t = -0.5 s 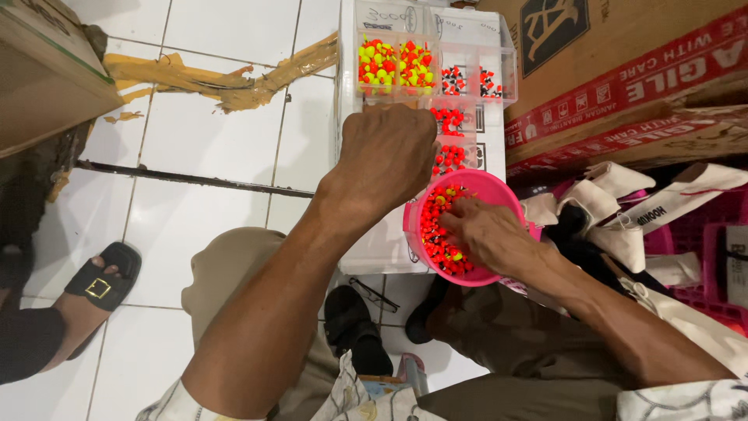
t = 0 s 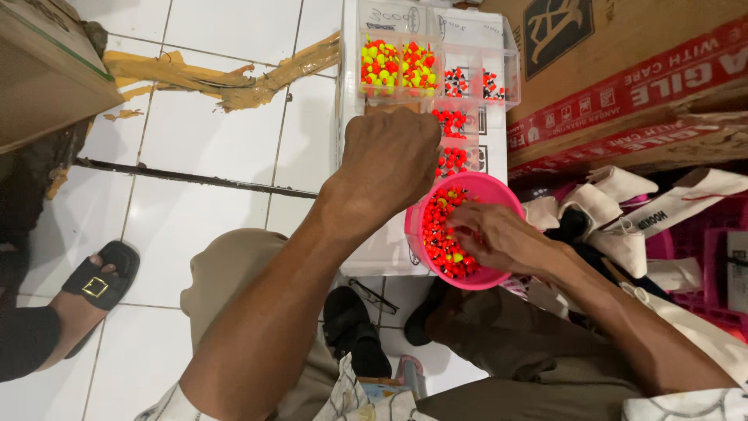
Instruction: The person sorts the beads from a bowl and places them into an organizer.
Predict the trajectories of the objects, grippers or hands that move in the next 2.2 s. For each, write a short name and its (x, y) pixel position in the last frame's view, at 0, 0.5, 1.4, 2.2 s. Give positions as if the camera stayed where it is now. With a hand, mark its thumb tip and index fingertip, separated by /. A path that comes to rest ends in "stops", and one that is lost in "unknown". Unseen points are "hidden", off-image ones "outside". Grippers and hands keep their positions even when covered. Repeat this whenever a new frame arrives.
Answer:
right hand: (456, 236)/(450, 231) (480, 164)/(478, 157) (441, 231)/(435, 217) (442, 231)/(442, 218)

